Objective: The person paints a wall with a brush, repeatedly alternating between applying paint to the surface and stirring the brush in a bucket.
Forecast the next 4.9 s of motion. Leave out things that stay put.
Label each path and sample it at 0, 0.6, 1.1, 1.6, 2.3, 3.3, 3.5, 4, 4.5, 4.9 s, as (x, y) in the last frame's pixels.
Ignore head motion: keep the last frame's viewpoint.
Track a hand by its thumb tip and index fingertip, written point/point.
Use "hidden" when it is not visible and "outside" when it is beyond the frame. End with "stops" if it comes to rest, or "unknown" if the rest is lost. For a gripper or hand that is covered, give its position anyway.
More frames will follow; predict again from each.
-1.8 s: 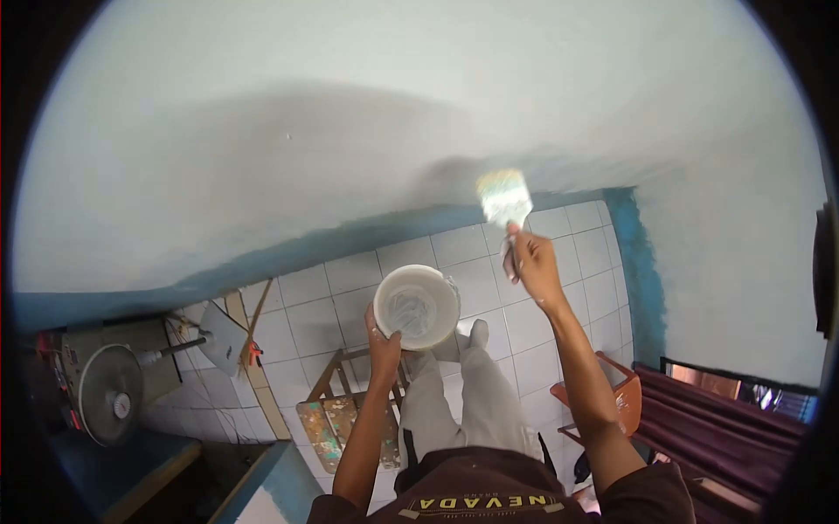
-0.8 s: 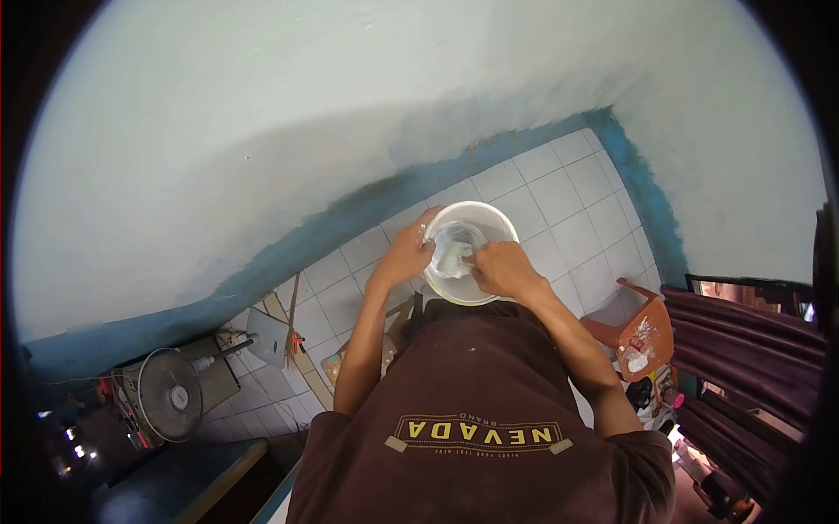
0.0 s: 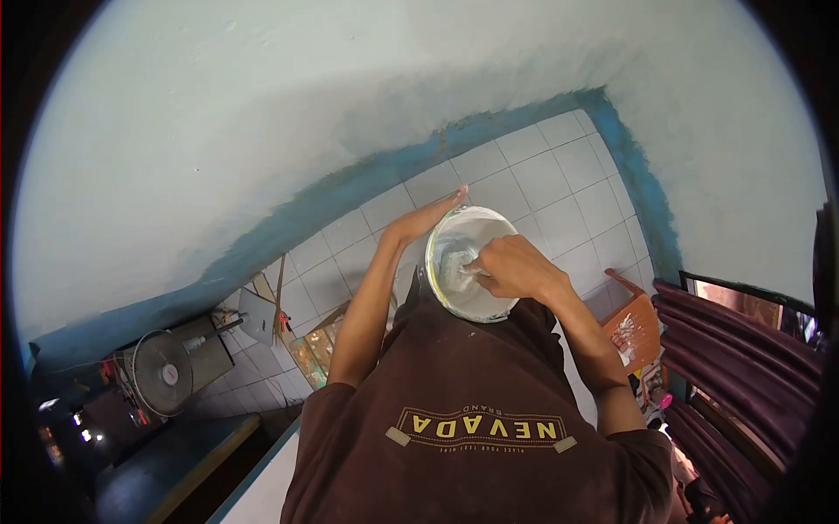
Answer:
white paint bucket: (472, 265) (481, 257) (485, 253) stops
wide paint brush: (465, 269) (469, 246) (473, 238) (477, 236) (503, 260) (490, 260) (489, 246) (492, 256) stops
left hand: (459, 186)/(464, 196) (469, 182)/(463, 174) (474, 179)/(469, 181) (481, 175)/(496, 203) (482, 183)/(492, 205) (484, 184)/(490, 206) (479, 184)/(489, 201) (481, 183)/(491, 203) (475, 187)/(482, 193) (468, 189)/(475, 188)
right hand: (490, 279)/(481, 275) (490, 253)/(474, 247) (495, 244)/(481, 238) (499, 241)/(488, 235) (518, 263)/(510, 258) (510, 260)/(506, 255) (508, 246)/(495, 242) (506, 251)/(498, 247) (504, 259)/(493, 254) (507, 256)/(491, 256)

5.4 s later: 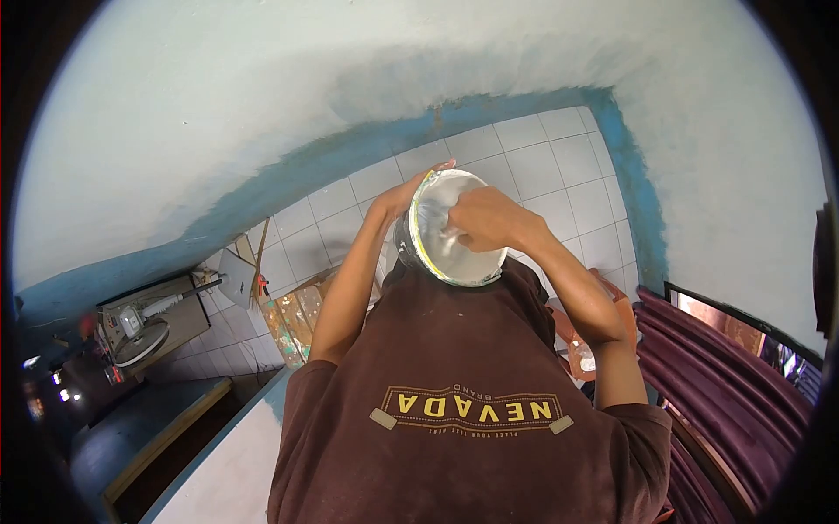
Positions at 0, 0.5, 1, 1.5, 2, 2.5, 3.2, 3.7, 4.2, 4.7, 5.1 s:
white paint bucket: (454, 229) (453, 231) (447, 235) (445, 274) (431, 264) (475, 225) (450, 206) (426, 221) (428, 221) (435, 220) (428, 229)
wide paint brush: (451, 236) (453, 236) (436, 238) (436, 281) (458, 265) (524, 137) (446, 111) (445, 76) (443, 107) (437, 94) (436, 101)
left hand: (444, 164)/(454, 164) (439, 163)/(446, 166) (434, 168)/(441, 166) (429, 212)/(444, 207) (412, 216)/(413, 224) (445, 217)/(440, 209) (440, 220)/(431, 213) (419, 234)/(408, 228) (422, 235)/(410, 228) (430, 235)/(420, 229) (423, 244)/(413, 238)
right hand: (473, 234)/(452, 231) (471, 243)/(457, 238) (454, 247)/(440, 238) (451, 292)/(441, 282) (485, 278)/(466, 252) (538, 146)/(533, 158) (448, 114)/(448, 124) (445, 85)/(443, 97) (444, 111)/(447, 126) (437, 102)/(437, 116) (439, 105)/(439, 120)

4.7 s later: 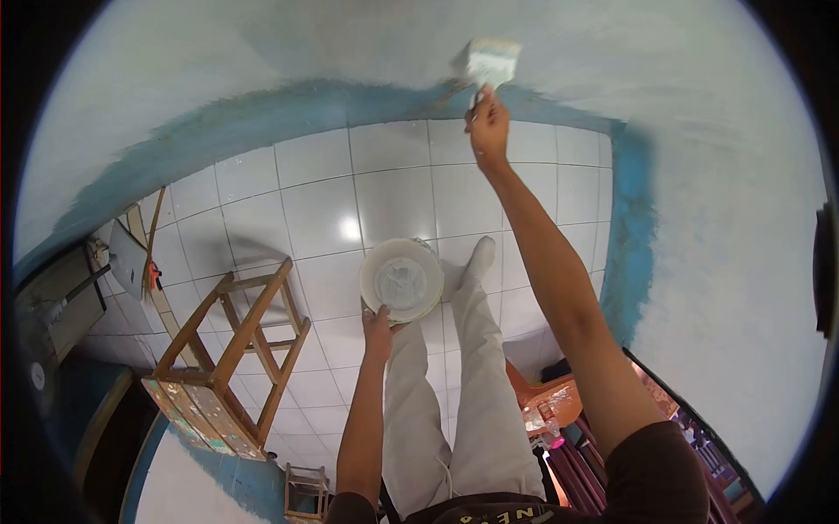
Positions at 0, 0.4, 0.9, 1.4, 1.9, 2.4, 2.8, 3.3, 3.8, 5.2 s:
white paint bucket: (401, 280) (386, 291) (387, 277) (394, 278) (388, 280) (389, 276) (398, 264) (376, 267) (367, 261) (376, 276)
wide paint brush: (490, 72) (482, 83) (458, 100) (514, 57) (522, 68) (472, 114) (700, 46) (466, 103) (531, 41) (596, 46)
left hand: (391, 309)/(373, 288) (377, 319)/(359, 298) (378, 307)/(358, 286) (383, 306)/(365, 285) (379, 309)/(361, 287) (379, 303)/(361, 283) (384, 293)/(367, 269) (367, 297)/(351, 276) (360, 291)/(343, 273) (368, 304)/(353, 285)
right hand: (484, 88)/(469, 112) (485, 94)/(473, 122) (458, 108)/(452, 131) (507, 77)/(487, 107) (518, 84)/(507, 125) (481, 110)/(475, 137) (691, 72)/(651, 112) (468, 107)/(459, 135) (523, 62)/(501, 100) (590, 52)/(557, 98)

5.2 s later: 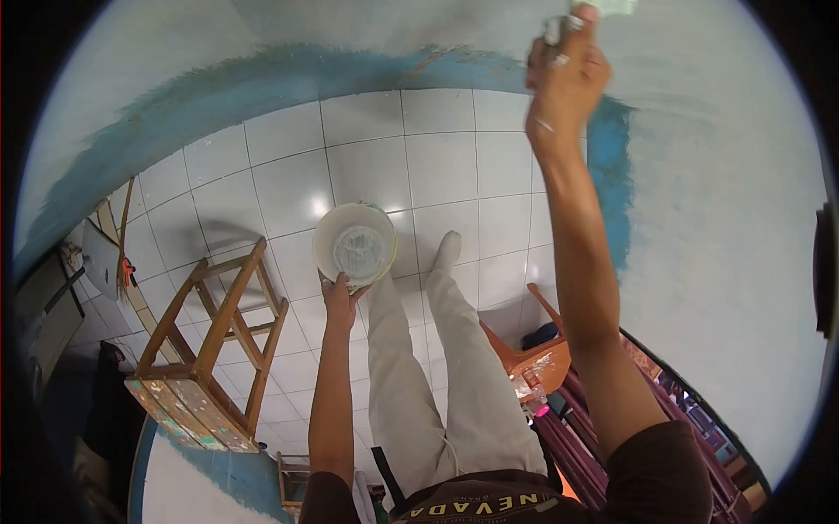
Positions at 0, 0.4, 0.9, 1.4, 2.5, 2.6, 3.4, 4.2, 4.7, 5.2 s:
white paint bucket: (355, 246) (356, 243) (378, 247) (373, 253) (474, 296) (506, 323) (654, 474) (635, 473) (636, 470) (654, 472)
wide paint brush: (594, 8) (430, 94) (536, 28) (429, 88) (537, 260) (575, 289) (649, 486) (648, 484) (645, 487) (665, 470)
left hand: (349, 275)/(332, 257) (348, 271)/(328, 252) (371, 278)/(349, 257) (371, 281)/(350, 265) (439, 320)/(421, 269) (475, 348)/(454, 287) (740, 421)/(702, 373) (719, 424)/(668, 397) (717, 426)/(663, 401) (730, 432)/(700, 386)
right hand: (588, 12)/(552, 54) (432, 89)/(426, 107) (534, 39)/(504, 75) (427, 87)/(424, 112) (550, 285)/(538, 298) (588, 316)/(573, 318) (653, 483)/(653, 478) (648, 486)/(647, 483) (649, 484)/(650, 481) (664, 472)/(663, 470)

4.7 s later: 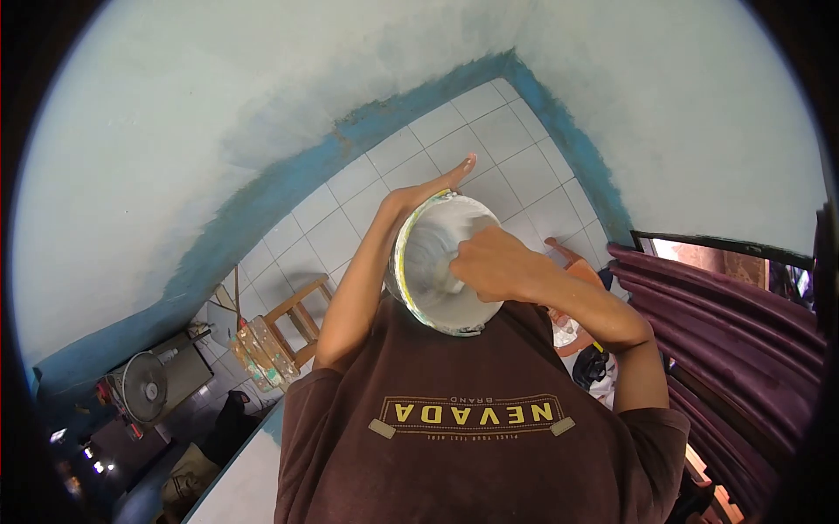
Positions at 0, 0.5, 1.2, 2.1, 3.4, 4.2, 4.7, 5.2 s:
white paint bucket: (447, 263) (441, 247) (428, 252) (299, 313) (253, 187) (212, 165) (215, 171) (228, 174)
wide paint brush: (452, 274) (450, 240) (413, 262) (269, 326) (263, 202) (313, 83) (345, 112) (316, 93)
left hand: (478, 160)/(456, 196) (469, 144)/(449, 156) (447, 143)/(433, 163) (280, 223)/(316, 228) (266, 133)/(286, 123) (233, 123)/(242, 143) (253, 137)/(262, 149) (244, 154)/(255, 159)
right hand: (477, 277)/(475, 272) (473, 250)/(471, 249) (452, 272)/(430, 272) (287, 339)/(282, 333) (283, 207)/(277, 196) (315, 85)/(320, 96) (345, 115)/(348, 123) (316, 97)/(322, 109)

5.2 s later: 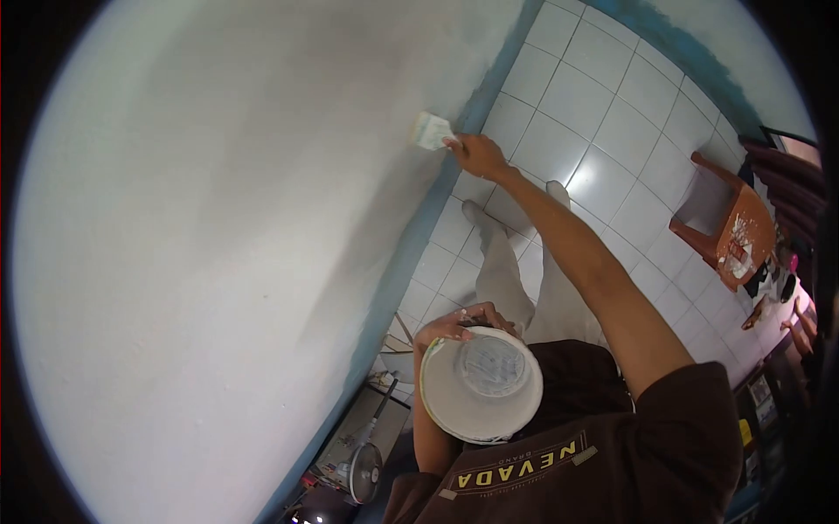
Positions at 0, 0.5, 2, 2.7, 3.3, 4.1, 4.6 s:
white paint bucket: (481, 384) (499, 384) (500, 260) (505, 257) stops
wide paint brush: (437, 134) (429, 139) (440, 137) (442, 140) (468, 137) (462, 147) (470, 144)
left hand: (476, 338)/(494, 331) (471, 364)/(476, 333) (491, 287)/(478, 269) (497, 280)/(483, 264) (495, 269)/(479, 257) stops
right hand: (445, 140)/(459, 150) (450, 149)/(461, 158) (453, 148)/(458, 155) (462, 155)/(473, 169) (474, 146)/(484, 157) (470, 156)/(482, 168) (476, 147)/(488, 162)

